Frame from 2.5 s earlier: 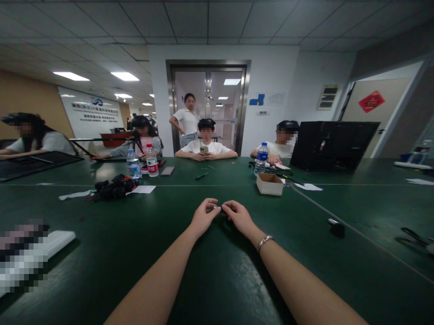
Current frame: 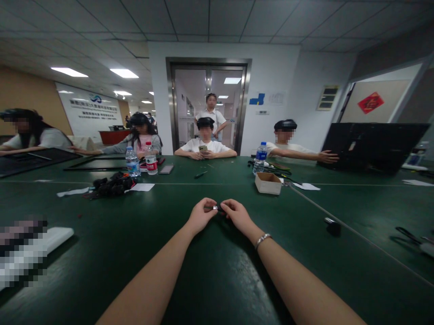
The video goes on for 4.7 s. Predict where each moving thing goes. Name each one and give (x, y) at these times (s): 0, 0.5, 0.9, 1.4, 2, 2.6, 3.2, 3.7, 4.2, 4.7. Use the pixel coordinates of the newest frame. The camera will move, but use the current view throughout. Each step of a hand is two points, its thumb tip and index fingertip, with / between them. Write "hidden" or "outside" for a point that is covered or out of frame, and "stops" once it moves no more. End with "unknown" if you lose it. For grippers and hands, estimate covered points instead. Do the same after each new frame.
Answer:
right hand: (221, 205)/(221, 206) (221, 205)/(221, 206) (222, 205)/(221, 205) (222, 205)/(223, 205) (221, 208)/(223, 204) (222, 216)/(219, 208) stops

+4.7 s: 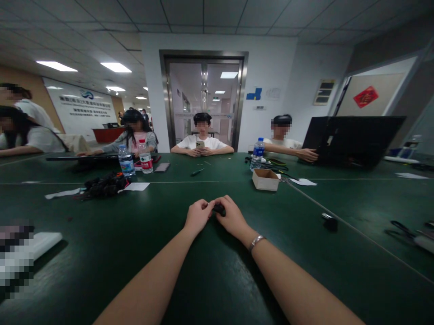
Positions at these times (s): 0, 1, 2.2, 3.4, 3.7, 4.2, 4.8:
small black device with a silver metal tip: (219, 209) (218, 210) (218, 210) (180, 204) (87, 221) (78, 233) (76, 237)
small black device with a silver metal tip: (330, 221) (330, 221) (330, 221) (330, 221) (326, 220) (321, 219) (325, 219)
left hand: (214, 202)/(211, 212) (213, 203)/(212, 208) (213, 203)/(213, 207) (183, 204)/(184, 203) (93, 220)/(93, 222) (78, 223)/(78, 225) (72, 228)/(76, 227)
right hand: (219, 214)/(213, 207) (219, 214)/(213, 209) (219, 214)/(213, 209) (222, 209)/(220, 200) (301, 203)/(303, 199) (319, 216)/(314, 214) (326, 218)/(317, 215)

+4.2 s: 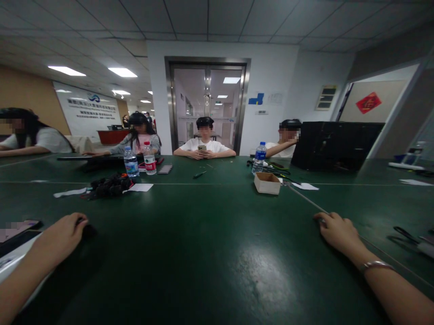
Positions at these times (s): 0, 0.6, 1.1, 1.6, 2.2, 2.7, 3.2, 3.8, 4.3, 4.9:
small black device with a silver metal tip: (87, 229) (85, 233) (86, 232) (81, 233) (74, 236) stops
small black device with a silver metal tip: (322, 222) (326, 221) hidden hidden (219, 212) (215, 210) (222, 213) (222, 210) stops
left hand: (86, 220)/(86, 222) (80, 224)/(84, 224) (88, 226)/(88, 229) (78, 226)/(79, 230) (172, 225)/(177, 218) (215, 214)/(218, 207) (214, 210)/(213, 208) (215, 209)/(213, 202) (215, 209)/(216, 206) (214, 204)/(214, 209)

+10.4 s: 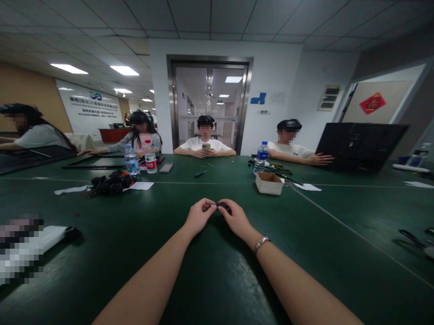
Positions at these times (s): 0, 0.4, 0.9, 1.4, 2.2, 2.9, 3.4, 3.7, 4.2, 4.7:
left hand: (216, 207)/(215, 206) (217, 207)/(216, 205) (216, 206)/(219, 204) (215, 205)/(218, 201) (215, 208)/(218, 203) (214, 204)/(214, 200) (214, 205)/(217, 204) (214, 205)/(216, 205) (218, 206)/(215, 215) (224, 213)/(224, 215)
right hand: (219, 208)/(217, 205) (220, 207)/(219, 204) (220, 207)/(219, 204) (221, 208)/(219, 203) (220, 208)/(219, 204) (220, 209)/(219, 203) (220, 210)/(219, 204) (220, 211)/(219, 205) (220, 218)/(217, 210) (227, 212)/(224, 212)

